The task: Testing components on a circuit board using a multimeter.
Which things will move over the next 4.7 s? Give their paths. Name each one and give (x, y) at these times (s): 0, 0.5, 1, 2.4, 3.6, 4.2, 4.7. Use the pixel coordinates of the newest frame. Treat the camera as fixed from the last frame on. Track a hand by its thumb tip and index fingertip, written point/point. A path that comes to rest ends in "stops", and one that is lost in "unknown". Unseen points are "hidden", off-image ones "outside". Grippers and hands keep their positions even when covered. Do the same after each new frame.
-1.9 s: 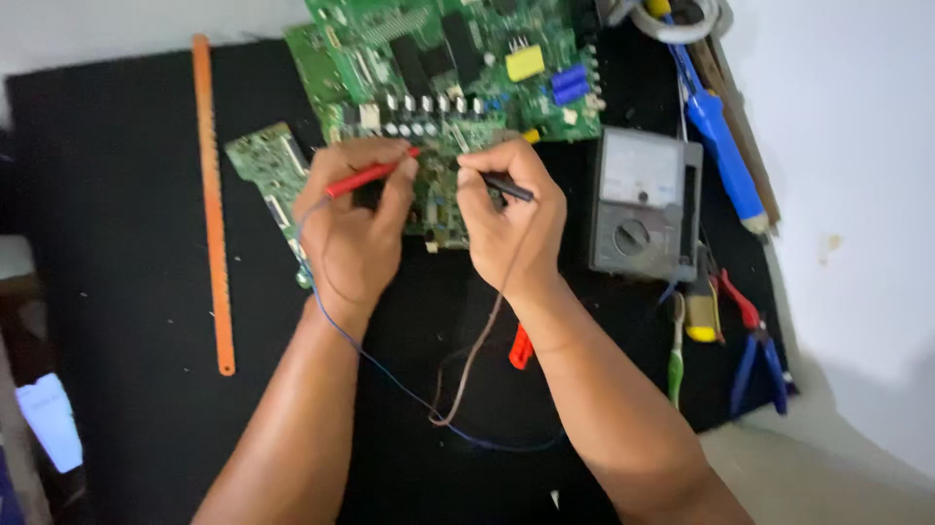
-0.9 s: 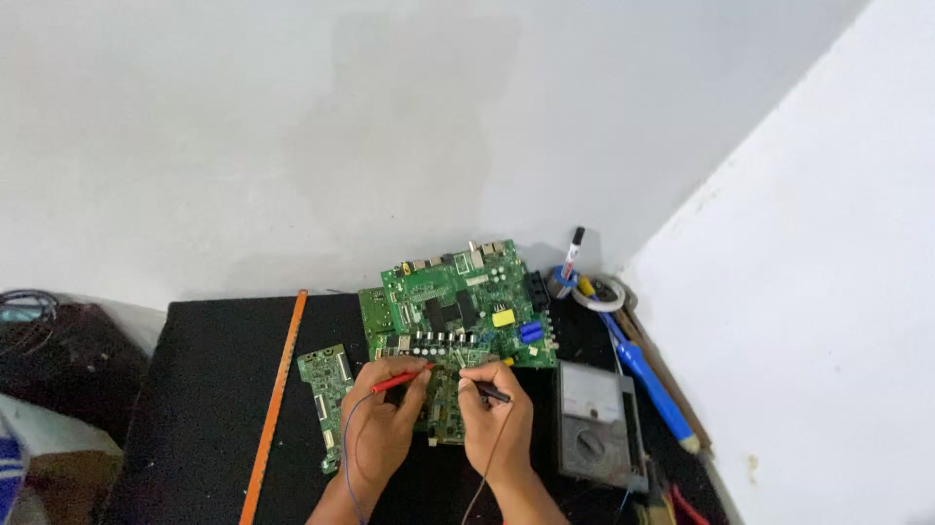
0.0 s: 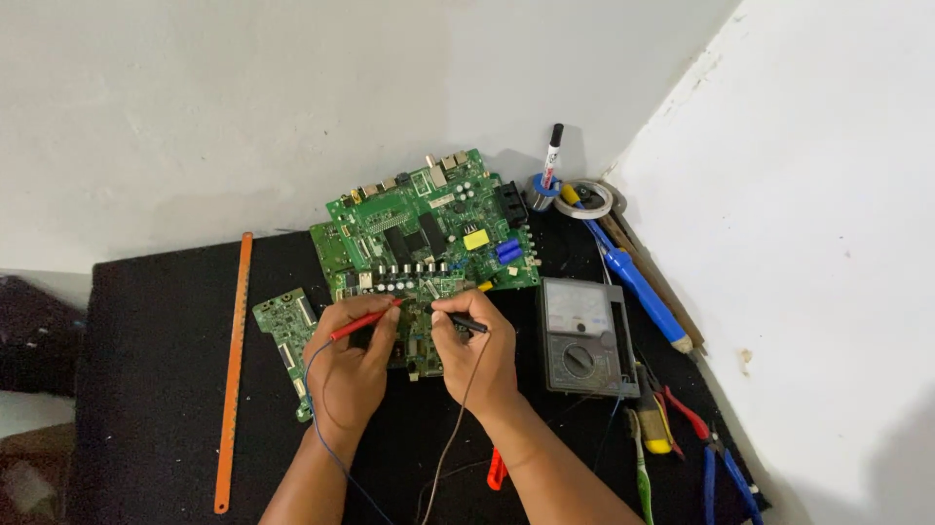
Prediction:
left hand: (392, 314)/(381, 307) (394, 310)/(385, 308) (396, 310)/(388, 307) (396, 322)/(389, 315) stops

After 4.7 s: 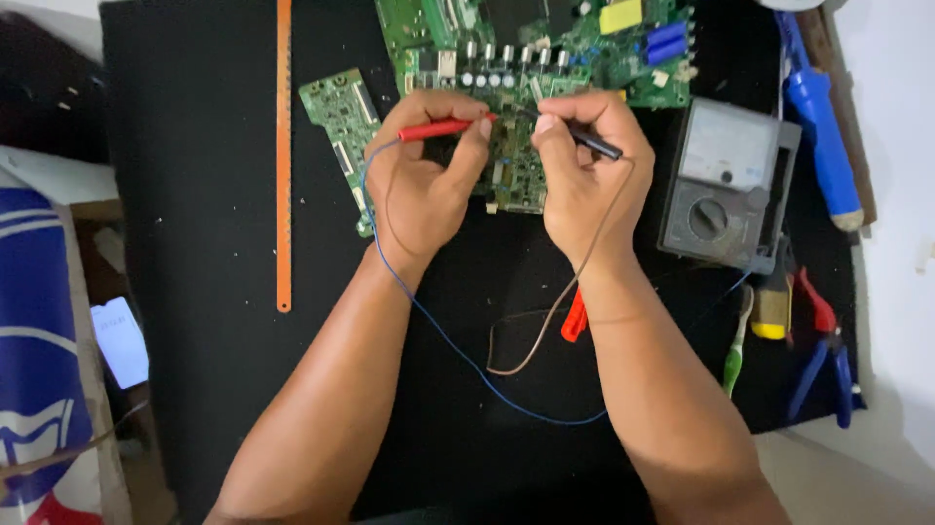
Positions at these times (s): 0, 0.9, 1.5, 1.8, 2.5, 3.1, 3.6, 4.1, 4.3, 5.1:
red multimeter probe: (443, 128) (435, 126) (438, 126) (439, 128) (442, 127) (443, 127) (435, 116) (435, 120) (425, 114) (396, 125)
left hand: (484, 129)/(476, 117) (475, 124)/(466, 115) (484, 124)/(477, 119) (484, 127)/(478, 120) (484, 125)/(480, 120) (491, 129)/(481, 118) (479, 121)/(472, 111) (478, 116)/(469, 109) (470, 108)/(465, 100) (442, 108)/(429, 106)

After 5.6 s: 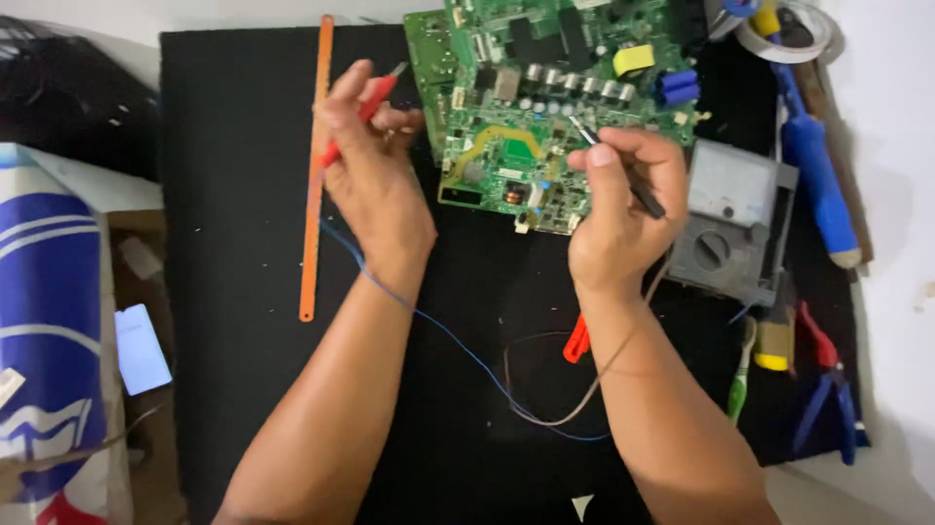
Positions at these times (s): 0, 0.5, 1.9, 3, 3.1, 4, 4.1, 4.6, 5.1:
red multimeter probe: (362, 112) (414, 154) (421, 148) (427, 158) (426, 158) (416, 171) (408, 174) (418, 174) (428, 172)
black multimeter probe: (631, 178) (638, 202) (599, 190) (619, 199) (615, 195) (598, 205) stops
green circuit board with yellow stripe and row of jacks: (541, 157) (532, 185) (532, 141) (542, 140) (540, 138) (529, 151) (521, 152) (529, 155) (539, 147)
left hand: (330, 110)/(360, 69) (457, 143)/(462, 147) (484, 145)/(469, 87) (479, 160)/(473, 94) (476, 158)/(477, 104) (456, 138)/(478, 119) (461, 138)/(475, 126) (468, 175)/(478, 134) (468, 182)/(472, 118)
right hand: (603, 156)/(611, 142) (603, 161)/(599, 150) (570, 170)/(579, 152) (595, 168)/(602, 155) (595, 166)/(600, 151) (581, 192)/(592, 174) (569, 188)/(577, 173) (575, 185)/(582, 171) (581, 187)/(586, 170)

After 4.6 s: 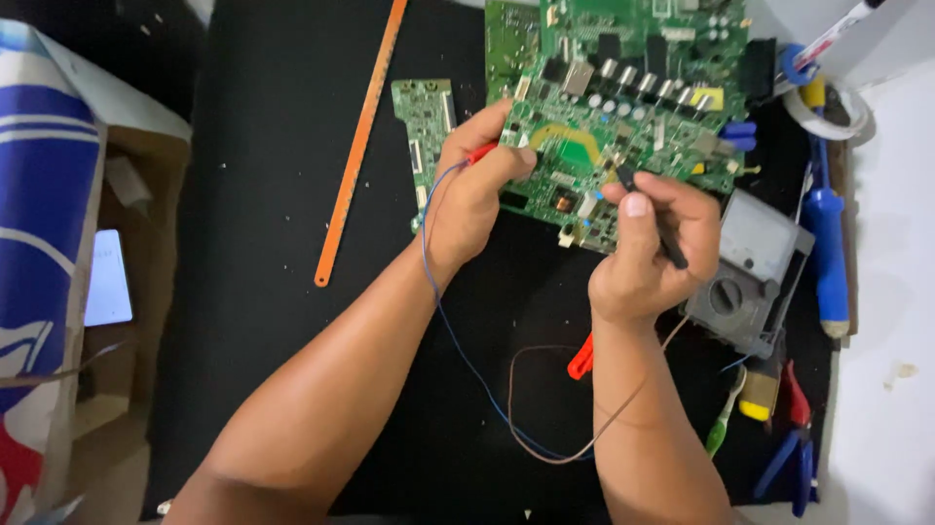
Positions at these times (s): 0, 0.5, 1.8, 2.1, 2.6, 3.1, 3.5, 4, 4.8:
left hand: (534, 163)/(553, 124) (525, 171)/(542, 107) (530, 168)/(549, 98) (526, 175)/(552, 106) (527, 166)/(551, 97) (533, 167)/(553, 105) (531, 168)/(557, 125) (523, 161)/(551, 128) (541, 138)/(555, 125)

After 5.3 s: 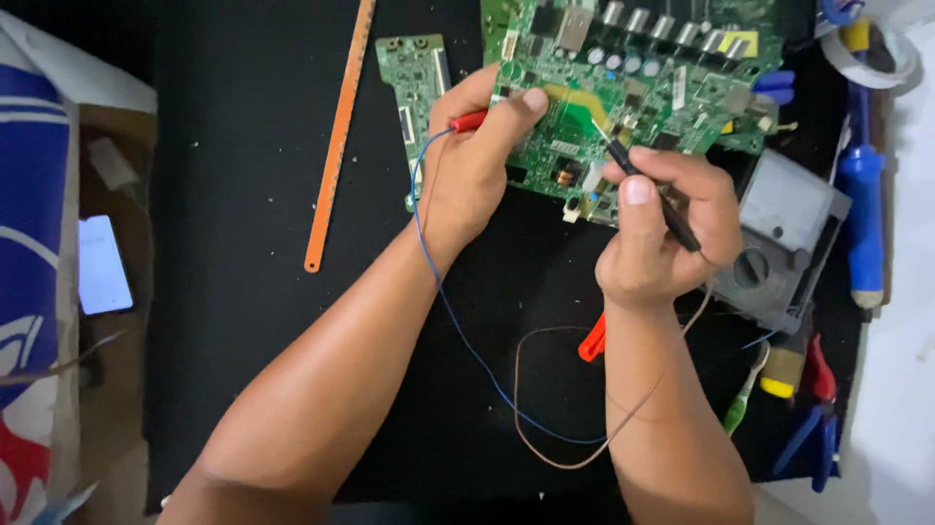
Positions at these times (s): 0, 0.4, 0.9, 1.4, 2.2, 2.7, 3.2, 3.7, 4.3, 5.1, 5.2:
left hand: (529, 102)/(548, 113) (542, 101)/(547, 97) (526, 102)/(542, 116) (506, 108)/(536, 116) (489, 93)/(534, 67) (494, 93)/(540, 68) (486, 93)/(531, 70) (491, 93)/(540, 56) (509, 100)/(558, 67) (507, 104)/(557, 71) (506, 106)/(549, 65)
right hand: (643, 182)/(650, 163) (637, 182)/(645, 167) (633, 186)/(644, 166) (637, 179)/(646, 160) (654, 176)/(659, 156) (651, 174)/(663, 149) (644, 176)/(658, 149) (642, 168)/(651, 150) (648, 173)/(660, 157) (641, 171)/(652, 156) (644, 176)/(651, 158)

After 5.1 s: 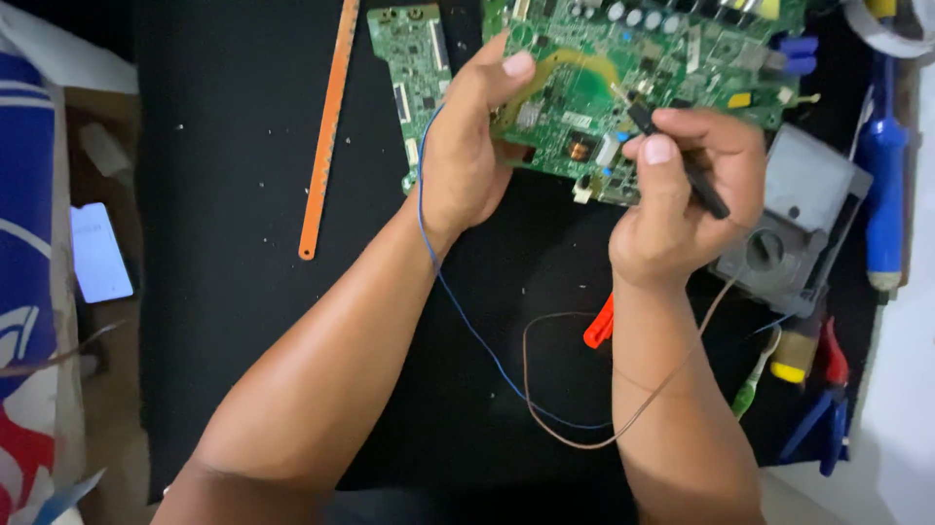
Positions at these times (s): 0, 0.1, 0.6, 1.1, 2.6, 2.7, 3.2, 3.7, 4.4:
red multimeter probe: hidden hidden hidden hidden (450, 94) (447, 94) (469, 107) (467, 107) (438, 102)
black multimeter probe: (679, 160) (680, 164) (682, 159) (687, 164) (777, 171) (823, 148) (794, 162) (795, 158) (844, 264)
green circuit board with yellow stripe and row of jacks: (628, 85) (627, 88) (625, 81) (635, 86) (623, 93) (619, 92) (636, 109) (638, 109) (904, 87)
left hand: (515, 68)/(570, 31) (514, 70)/(561, 26) (522, 57)/(568, 10) (521, 52)/(568, 9) (519, 60)/(549, 26) (514, 60)/(541, 30) (540, 84)/(571, 43) (538, 83)/(568, 50) (499, 57)/(532, 7)
right hand: (661, 141)/(674, 124) (665, 146)/(673, 126) (660, 137)/(673, 120) (673, 147)/(681, 127) (779, 200)/(798, 119) (805, 180)/(846, 105) (767, 133)/(788, 102) (767, 126)/(792, 91) (835, 186)/outside

